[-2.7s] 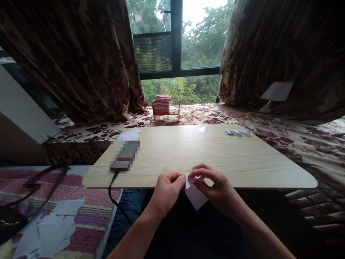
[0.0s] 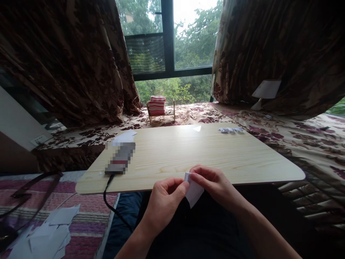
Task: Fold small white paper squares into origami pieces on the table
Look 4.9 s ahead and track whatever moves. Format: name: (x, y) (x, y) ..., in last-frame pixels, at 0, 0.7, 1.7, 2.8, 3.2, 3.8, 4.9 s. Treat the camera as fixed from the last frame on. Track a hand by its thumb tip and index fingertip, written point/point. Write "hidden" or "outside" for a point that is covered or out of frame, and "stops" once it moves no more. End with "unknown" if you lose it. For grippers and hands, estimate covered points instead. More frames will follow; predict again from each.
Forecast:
small creased white paper square: (194, 190) (195, 201) (192, 196) (194, 197) (195, 205) (184, 161) (182, 165)
left hand: (188, 182)/(192, 188) (184, 187)/(187, 198) (187, 173)/(186, 182) (190, 183)/(191, 196) (190, 179)/(189, 191) (172, 165)/(174, 167) (187, 180)/(188, 187)
right hand: (191, 174)/(190, 182) (186, 178)/(189, 188) (192, 177)/(195, 190) (194, 178)/(200, 191) (193, 183)/(200, 195) (196, 172)/(191, 175) (198, 171)/(197, 182)

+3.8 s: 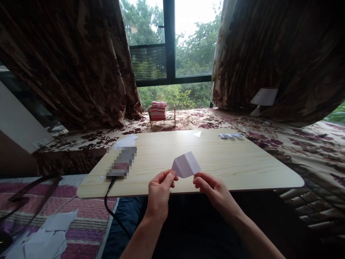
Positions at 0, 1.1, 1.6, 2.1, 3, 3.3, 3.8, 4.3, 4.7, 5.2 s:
small creased white paper square: (186, 165) (184, 170) (188, 171) (192, 171) (192, 162) stops
left hand: (175, 170)/(176, 172) (189, 184)/(190, 192) (186, 181)/(185, 187) (174, 173)/(176, 182) (188, 178)/(192, 180) (187, 177)/(191, 180) (184, 179)/(189, 183) (185, 179)/(189, 184) (186, 179)/(191, 182) (187, 170)/(189, 174)
right hand: (197, 176)/(193, 180) (200, 176)/(199, 187) (193, 179)/(192, 189) (194, 180)/(187, 180) (194, 168)/(189, 173) (193, 167)/(187, 170) (190, 171)/(186, 173) (192, 171)/(190, 175) (193, 169)/(196, 180) (192, 171)/(191, 177)

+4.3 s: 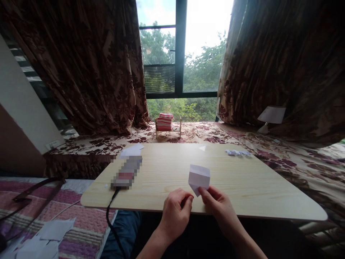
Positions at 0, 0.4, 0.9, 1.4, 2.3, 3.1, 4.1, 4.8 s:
small creased white paper square: (199, 178) (199, 178) (197, 178) (195, 179) (196, 177) (197, 186) (193, 202) (192, 203)
left hand: (191, 196)/(196, 202) (192, 196)/(197, 200) (194, 186)/(195, 190) (193, 187)/(194, 195) (190, 185)/(192, 192) (193, 195)/(194, 199) (188, 204)/(194, 200) (189, 204)/(192, 200)
right hand: (200, 188)/(196, 192) (200, 186)/(203, 198) (199, 187)/(197, 194) (197, 189)/(193, 190) (197, 188)/(195, 192) (202, 183)/(198, 181) (197, 193)/(190, 186) (199, 200)/(192, 197)

